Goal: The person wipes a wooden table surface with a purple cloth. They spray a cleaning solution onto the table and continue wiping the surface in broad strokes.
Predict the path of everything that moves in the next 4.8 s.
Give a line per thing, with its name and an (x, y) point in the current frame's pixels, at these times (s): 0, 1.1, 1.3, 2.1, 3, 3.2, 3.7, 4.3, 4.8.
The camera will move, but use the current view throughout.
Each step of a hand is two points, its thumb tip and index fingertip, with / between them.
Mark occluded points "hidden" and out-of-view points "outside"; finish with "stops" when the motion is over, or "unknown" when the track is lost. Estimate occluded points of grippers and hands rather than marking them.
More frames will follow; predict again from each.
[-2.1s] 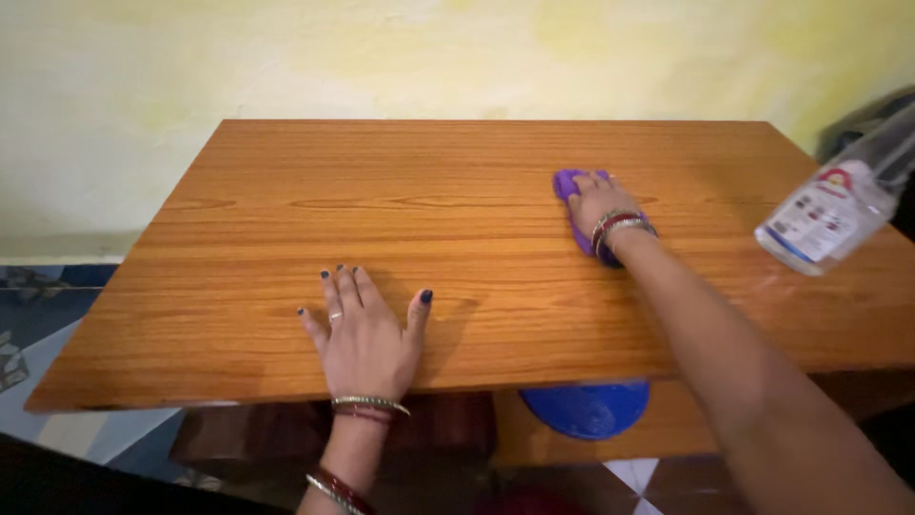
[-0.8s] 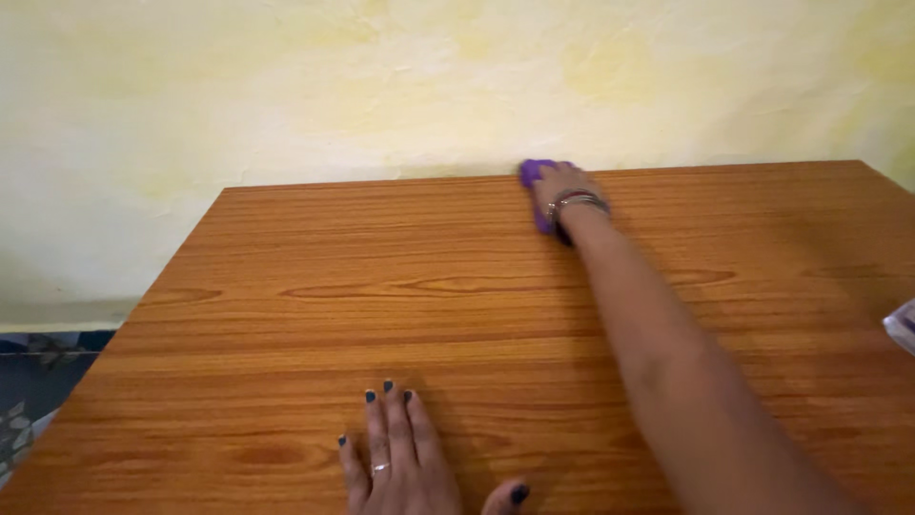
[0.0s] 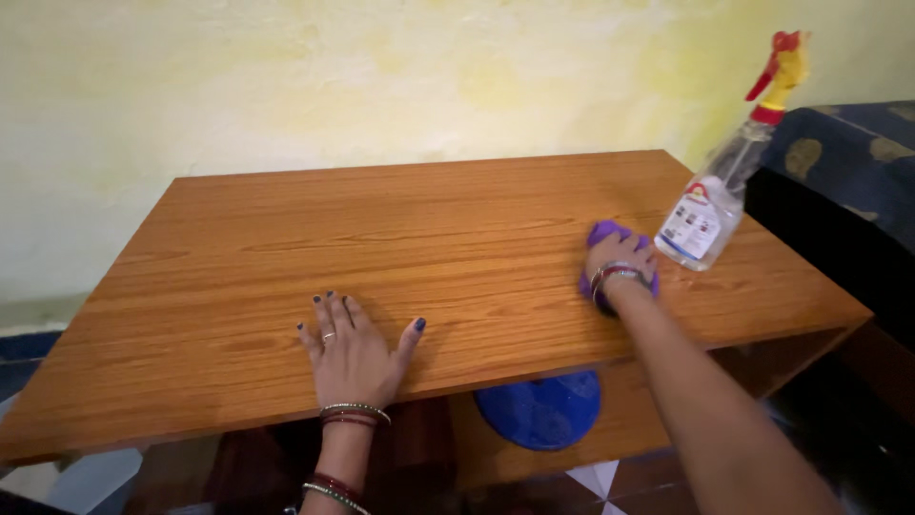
purple cloth: (618, 262) (641, 307) (641, 297) (359, 344) (407, 308) (351, 304) (379, 241) (271, 237) (439, 239)
left hand: (418, 322)/(340, 296) (410, 321)/(338, 287) (408, 317)/(339, 283) (425, 313)/(383, 290) (454, 303)/(426, 272) (398, 288)/(388, 264) (415, 229)/(407, 211) (298, 215)/(287, 205) (465, 237)/(456, 214)
right hand: (596, 254)/(620, 237) (624, 292)/(622, 266) (615, 283)/(622, 259) (428, 304)/(439, 273) (461, 333)/(463, 290) (495, 315)/(481, 260) (510, 308)/(492, 240) stops

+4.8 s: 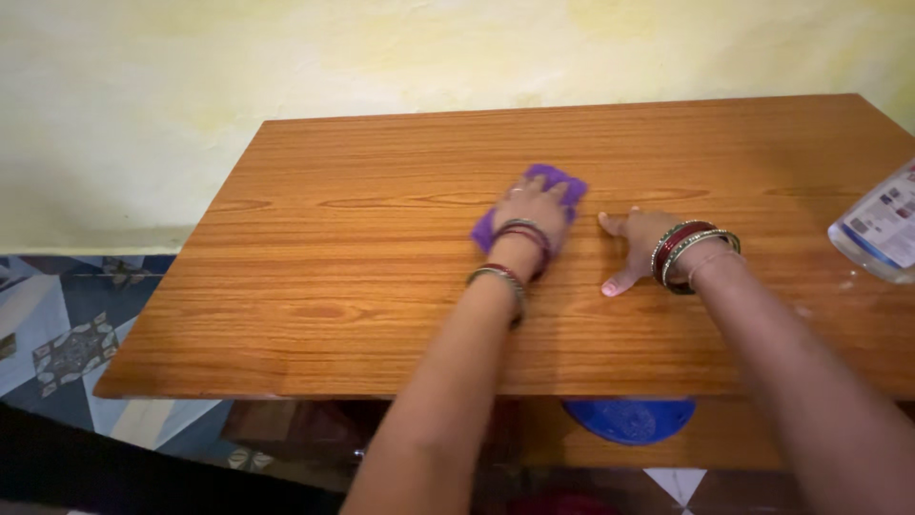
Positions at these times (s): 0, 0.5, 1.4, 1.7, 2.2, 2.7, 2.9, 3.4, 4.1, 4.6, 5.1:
purple cloth: (532, 213) (381, 199) (309, 259) (508, 273) (298, 288) (447, 304) (383, 316) (411, 341) (345, 346) (375, 336) (191, 352)
left hand: (564, 213)/(556, 183) (417, 177)/(405, 164) (348, 231)/(323, 212) (549, 258)/(532, 227) (341, 259)/(317, 232) (488, 292)/(470, 253) (423, 300)/(406, 269) (457, 323)/(443, 285) (385, 314)/(359, 286) (406, 312)/(392, 283) (234, 309)/(208, 289)
right hand: (613, 300)/(601, 215) (613, 309)/(601, 218) (612, 304)/(602, 216) (604, 302)/(594, 214) (608, 303)/(600, 219) (514, 315)/(528, 288) (472, 358)/(503, 289) (454, 419)/(500, 287) (453, 415)/(498, 287) (462, 408)/(504, 298) (454, 414)/(502, 290)

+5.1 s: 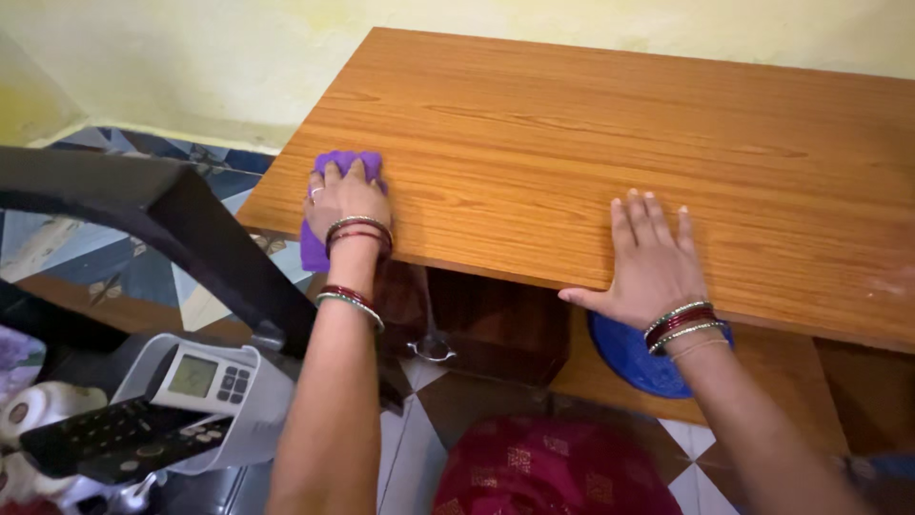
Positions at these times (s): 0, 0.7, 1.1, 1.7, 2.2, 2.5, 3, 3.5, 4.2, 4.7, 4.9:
purple cloth: (343, 209) (360, 207) (482, 222) (324, 193) (420, 143) (589, 176) (479, 227) (474, 136) (488, 207) (359, 108) (367, 69)
left hand: (383, 178)/(360, 159) (395, 178)/(379, 163) (522, 202)/(503, 180) (358, 165)/(342, 151) (454, 123)/(445, 111) (626, 182)/(630, 161) (519, 231)/(524, 202) (515, 125)/(509, 101) (529, 204)/(527, 173) (390, 93)/(376, 80) (396, 57)/(387, 43)
right hand: (562, 292)/(624, 196) (567, 292)/(634, 196) (567, 292)/(627, 197) (570, 291)/(633, 198) (566, 290)/(624, 194) (566, 294)/(630, 186) (579, 304)/(623, 188) (575, 296)/(600, 180) (571, 223)/(615, 156) (563, 166)/(580, 90) (542, 132)/(552, 67)

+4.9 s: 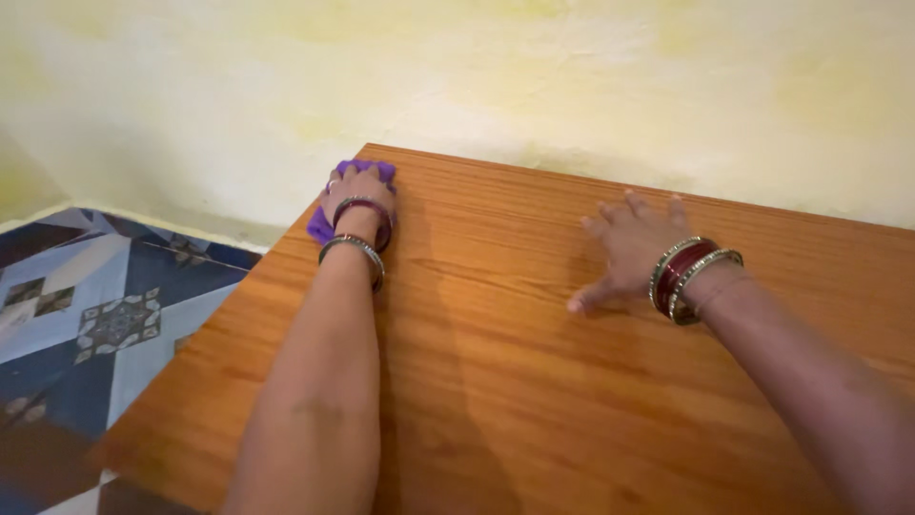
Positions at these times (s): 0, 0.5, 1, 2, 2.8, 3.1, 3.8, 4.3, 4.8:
purple cloth: (353, 202) (533, 210) (636, 369) (449, 329) (369, 256) (388, 196) (637, 419) (615, 394) (489, 220)
left hand: (389, 189)/(381, 171) (572, 228)/(584, 199) (632, 415)/(679, 393) (311, 451)/(228, 400) (313, 458)/(237, 403) (341, 455)/(264, 413) (324, 398)/(261, 374) (335, 402)/(274, 364) (348, 402)/(283, 367)
right hand: (574, 310)/(586, 219) (591, 203)/(613, 176) (689, 357)/(666, 283) (403, 347)/(387, 342) (342, 272)/(320, 255) (352, 197)/(345, 182) (597, 438)/(585, 394) (569, 385)/(562, 355) (454, 217)/(454, 196)

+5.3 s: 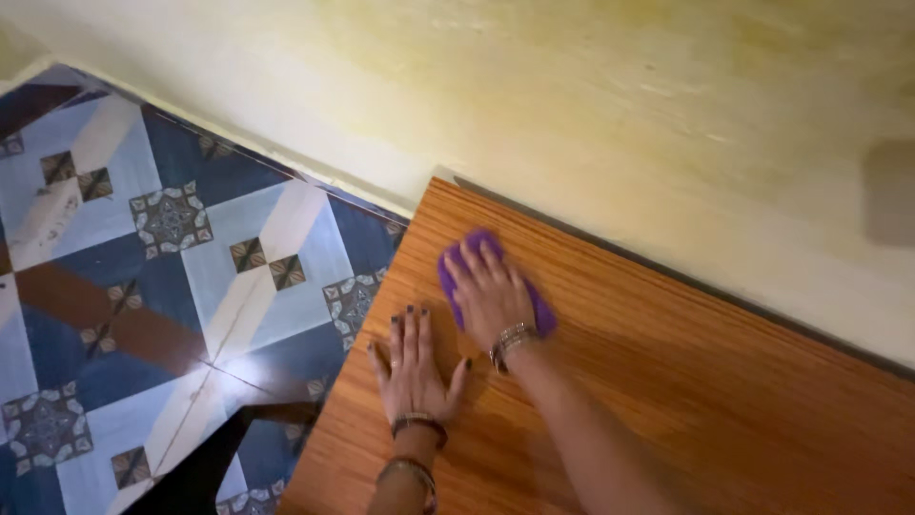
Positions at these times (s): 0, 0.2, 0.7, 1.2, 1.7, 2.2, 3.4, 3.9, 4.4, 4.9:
purple cloth: (493, 286) (481, 222) (720, 346) (625, 364) (436, 276) (698, 445) (389, 345) (435, 403) (645, 338) (443, 233)
left hand: (463, 358)/(421, 309) (466, 354)/(423, 306) (453, 356)/(414, 310) (468, 357)/(425, 314) (457, 359)/(425, 326) (432, 403)/(401, 364) (400, 420)/(365, 383) (420, 448)/(388, 416) (426, 379)/(383, 352) (433, 389)/(387, 363)
right hand: (452, 292)/(448, 252) (444, 216)/(447, 179) (696, 319)/(721, 292) (601, 346)/(644, 322) (415, 281)/(392, 259) (684, 442)/(700, 393) (375, 372)/(360, 326) (433, 439)/(405, 395) (618, 326)/(661, 299) (415, 240)/(424, 192)

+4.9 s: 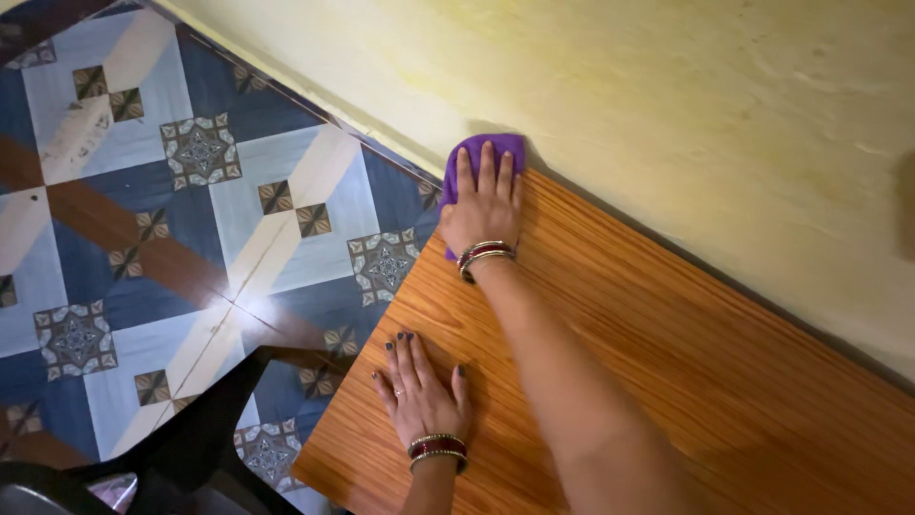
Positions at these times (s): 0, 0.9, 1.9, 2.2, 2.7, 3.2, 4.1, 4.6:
purple cloth: (482, 196) (445, 245) (503, 352) (587, 251) (510, 361) (468, 259) (472, 326) (447, 269)
left hand: (455, 367)/(407, 334) (447, 369)/(404, 336) (440, 367)/(401, 329) (441, 367)/(402, 328) (441, 370)/(402, 333) (443, 369)/(404, 330) (431, 361)/(392, 324) (438, 361)/(399, 322)
right hand: (449, 201)/(464, 144) (409, 266)/(411, 214) (493, 379)/(464, 333) (566, 251)/(560, 202) (505, 387)/(485, 337) (435, 284)/(451, 241) (448, 347)/(413, 310) (426, 289)/(400, 253)

